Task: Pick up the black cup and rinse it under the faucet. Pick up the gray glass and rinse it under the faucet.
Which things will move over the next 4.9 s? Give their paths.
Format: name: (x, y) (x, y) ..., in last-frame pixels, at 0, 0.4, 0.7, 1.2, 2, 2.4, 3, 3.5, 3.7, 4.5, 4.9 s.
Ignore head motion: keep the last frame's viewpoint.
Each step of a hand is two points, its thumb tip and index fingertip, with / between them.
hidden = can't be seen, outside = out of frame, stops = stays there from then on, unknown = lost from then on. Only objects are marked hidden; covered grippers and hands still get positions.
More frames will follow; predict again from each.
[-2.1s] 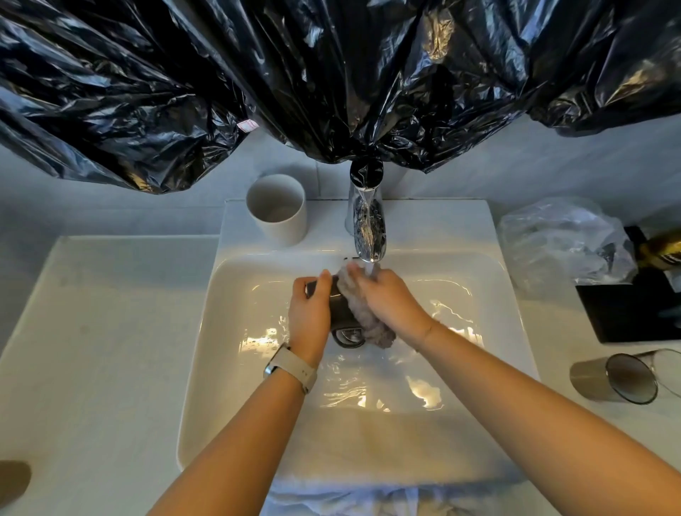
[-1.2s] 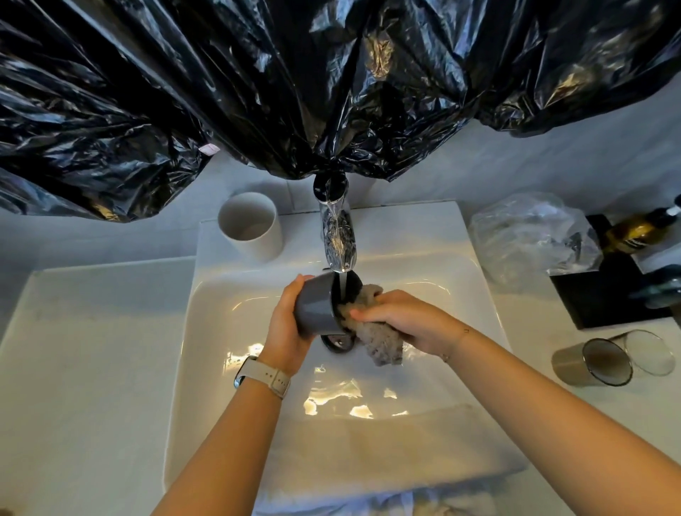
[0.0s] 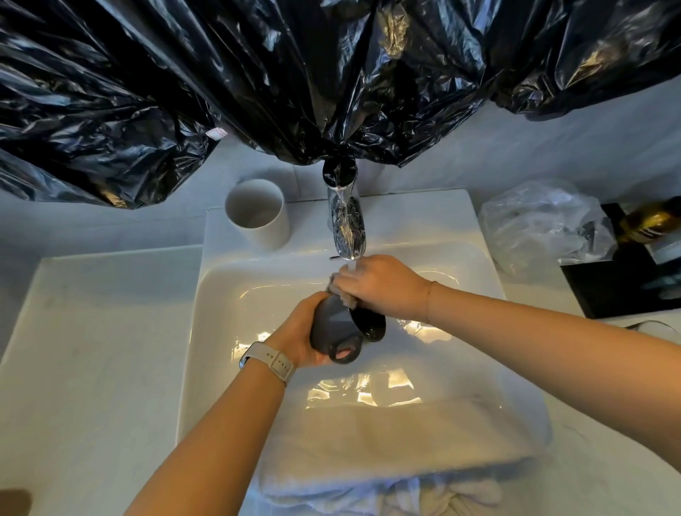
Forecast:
black mug: (343, 326) (343, 306) (340, 311) (313, 317) (291, 356) (184, 250) (211, 220) (236, 223) stops
gray cleaning cloth: (344, 287) (391, 325) (416, 353) (417, 402) (367, 367) (365, 336) (381, 336) (423, 362) (435, 377) outside outside
left hand: (343, 295)/(354, 316) (328, 271)/(331, 281) (343, 284)/(320, 269) (280, 300)/(307, 301) (303, 364)/(302, 319) (226, 258)/(161, 242) (249, 244)/(188, 218) (252, 277)/(205, 253) (287, 324)/(257, 295) (618, 383)/(584, 326) (630, 378)/(599, 329)
right hand: (351, 292)/(351, 300) (363, 300)/(368, 313) (393, 331)/(403, 328) (378, 356)/(375, 371) (333, 331)/(341, 344) (342, 303)/(344, 314) (366, 320)/(366, 319) (403, 311)/(407, 333) (423, 342)/(429, 349) outside outside

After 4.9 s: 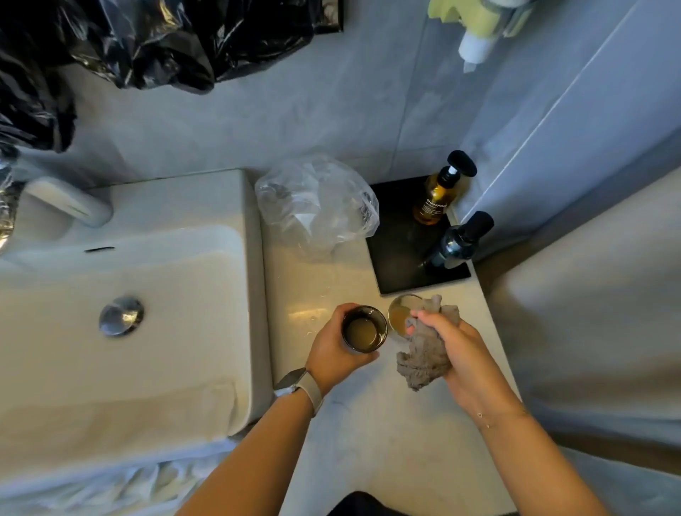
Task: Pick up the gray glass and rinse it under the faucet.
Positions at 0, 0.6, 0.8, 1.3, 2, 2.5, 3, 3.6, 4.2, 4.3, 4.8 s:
gray cleaning cloth: (426, 347) (256, 357) (153, 355) (72, 344) (100, 350) (125, 321) (114, 306) (104, 312) (141, 314) (142, 308) (120, 300)
gray tinted glass: (364, 330) (164, 337) (45, 354) (36, 343) (27, 313) (75, 285) (65, 291) (83, 290) (70, 293) stops
left hand: (380, 353)/(360, 306) (182, 371)/(152, 301) (57, 391)/(39, 322) (10, 366)/(42, 316) (40, 343)/(21, 288) (91, 307)/(61, 258) (88, 312)/(45, 263) (15, 274)/(84, 274) (50, 265)/(54, 274) (57, 269)/(49, 275) (43, 267)/(54, 282)
right hand: (418, 312)/(410, 307) (249, 309)/(243, 306) (148, 312)/(142, 310) (54, 304)/(60, 304) (85, 313)/(87, 315) (99, 278)/(112, 296) (88, 277)/(106, 294) (89, 282)/(92, 292) (132, 276)/(150, 286) (132, 281)/(158, 266) (95, 277)/(126, 282)

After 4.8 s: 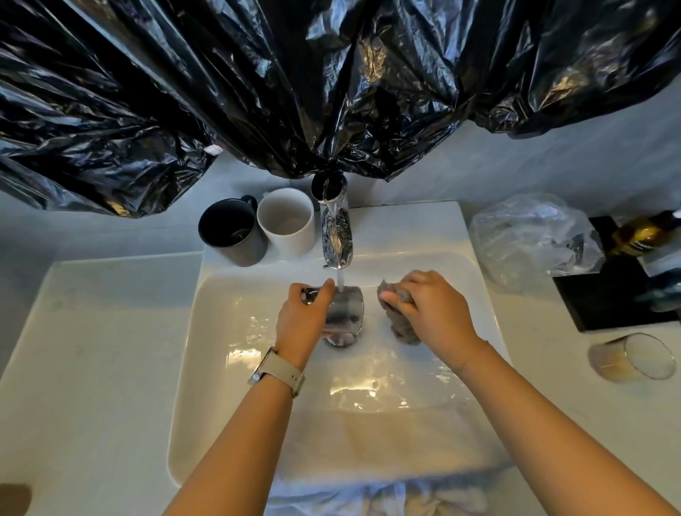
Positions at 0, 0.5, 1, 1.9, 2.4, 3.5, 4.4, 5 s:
gray cleaning cloth: (398, 314) (348, 282) (360, 286) (352, 318) (352, 315) (340, 299) (340, 306) (345, 320)
gray tinted glass: (336, 306) (301, 313) (302, 316) (332, 311) (333, 307) (322, 294) (324, 301) (320, 305)
left hand: (331, 278)/(319, 292) (287, 285)/(282, 296) (288, 288)/(284, 299) (323, 287)/(330, 296) (324, 281)/(338, 291) (310, 267)/(330, 283) (312, 277)/(328, 287) (319, 290)/(328, 293)
right hand: (384, 291)/(392, 297) (362, 269)/(344, 271) (378, 257)/(368, 259) (341, 312)/(356, 285) (341, 336)/(329, 309) (313, 294)/(314, 286) (317, 293)/(315, 291) (329, 282)/(320, 297)

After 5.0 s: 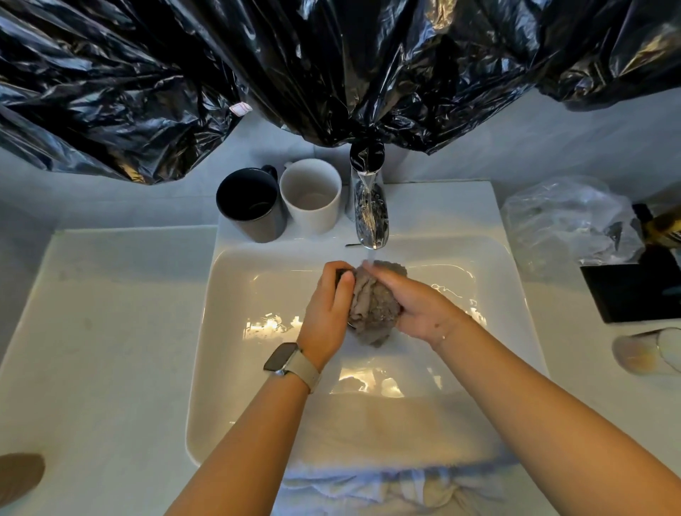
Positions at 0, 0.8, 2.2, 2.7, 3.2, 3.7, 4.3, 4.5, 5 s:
gray cleaning cloth: (372, 304) (376, 297) (372, 306) (377, 306) (371, 302) (373, 296) (366, 296) (380, 302) (405, 302)
gray tinted glass: (347, 287) hidden (343, 285) (350, 285) (342, 287) (355, 293) (348, 299) (354, 296) (362, 299)
left hand: (347, 271)/(355, 275) (343, 265)/(357, 276) (347, 273)/(351, 279) (353, 270)/(354, 275) (351, 272)/(346, 276) (336, 267)/(364, 285) (337, 275)/(352, 296) (338, 277)/(353, 300) (341, 283)/(362, 304)
right hand: (357, 263)/(346, 279) (367, 256)/(362, 271) (355, 276)/(342, 285) (358, 265)/(350, 277) (350, 260)/(340, 275) (373, 280)/(357, 293) (365, 287)/(362, 290) (371, 306)/(369, 288) (423, 265)/(386, 269)

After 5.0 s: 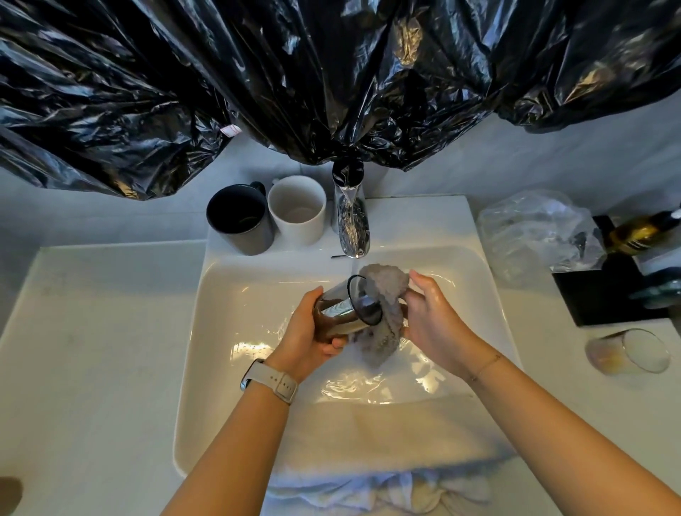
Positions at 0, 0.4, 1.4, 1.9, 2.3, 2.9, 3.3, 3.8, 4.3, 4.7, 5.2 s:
gray cleaning cloth: (387, 309) (387, 315) (354, 319) (358, 331) (368, 313) (364, 306) (373, 306) (420, 311) (395, 310) (371, 279) (374, 283)
gray tinted glass: (347, 307) (349, 307) (332, 297) (338, 297) (335, 295) (336, 299) (341, 297) (365, 308) (356, 298) (349, 300) (349, 289)
left hand: (327, 292)/(347, 312) (336, 284)/(358, 309) (317, 275)/(325, 298) (319, 282)/(337, 300) (318, 274)/(336, 291) (358, 329)/(337, 276) (367, 323)/(343, 273) (382, 295)/(375, 290) (342, 261)/(379, 286) (337, 265)/(371, 277) (334, 254)/(370, 272)
right hand: (403, 273)/(369, 278) (351, 296)/(366, 283) (330, 284)/(325, 277) (343, 285)/(342, 290) (341, 286)/(350, 298) (335, 284)/(350, 289) (347, 286)/(360, 295) (431, 288)/(404, 293) (405, 268)/(383, 274) (343, 281)/(347, 266) (350, 276)/(353, 263)

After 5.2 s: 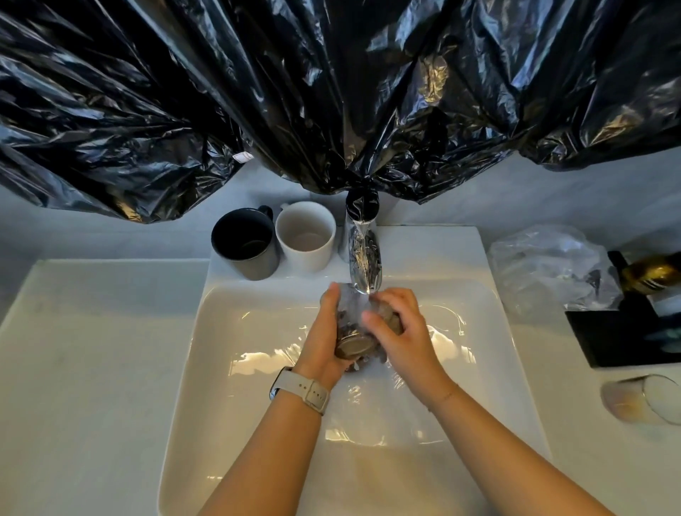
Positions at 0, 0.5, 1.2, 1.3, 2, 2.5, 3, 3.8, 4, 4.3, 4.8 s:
gray cleaning cloth: (384, 319) (369, 312) (394, 312) (392, 336) (372, 334) (376, 342) (381, 344) (364, 347) (385, 355) (411, 362) (418, 373)
gray tinted glass: (355, 322) (354, 335) (369, 336) (357, 335) (343, 327) (349, 349) (356, 347) (323, 328) (355, 327) (371, 321) (366, 328)
left hand: (341, 284)/(378, 304) (333, 300)/(370, 305) (363, 294)/(394, 316) (356, 293)/(388, 317) (331, 292)/(368, 308) (321, 316)/(366, 321) (357, 304)/(388, 324) (308, 302)/(342, 301) (373, 317)/(355, 293) (396, 346)/(367, 294) (384, 325)/(366, 294)
right hand: (359, 311)/(362, 296) (348, 310)/(348, 301) (378, 306)/(380, 291) (371, 328)/(372, 313) (367, 310)/(365, 304) (373, 317)/(366, 312) (367, 335)/(370, 330) (364, 309)/(352, 312) (392, 320)/(364, 317) (429, 330)/(403, 328) (434, 337)/(413, 340)

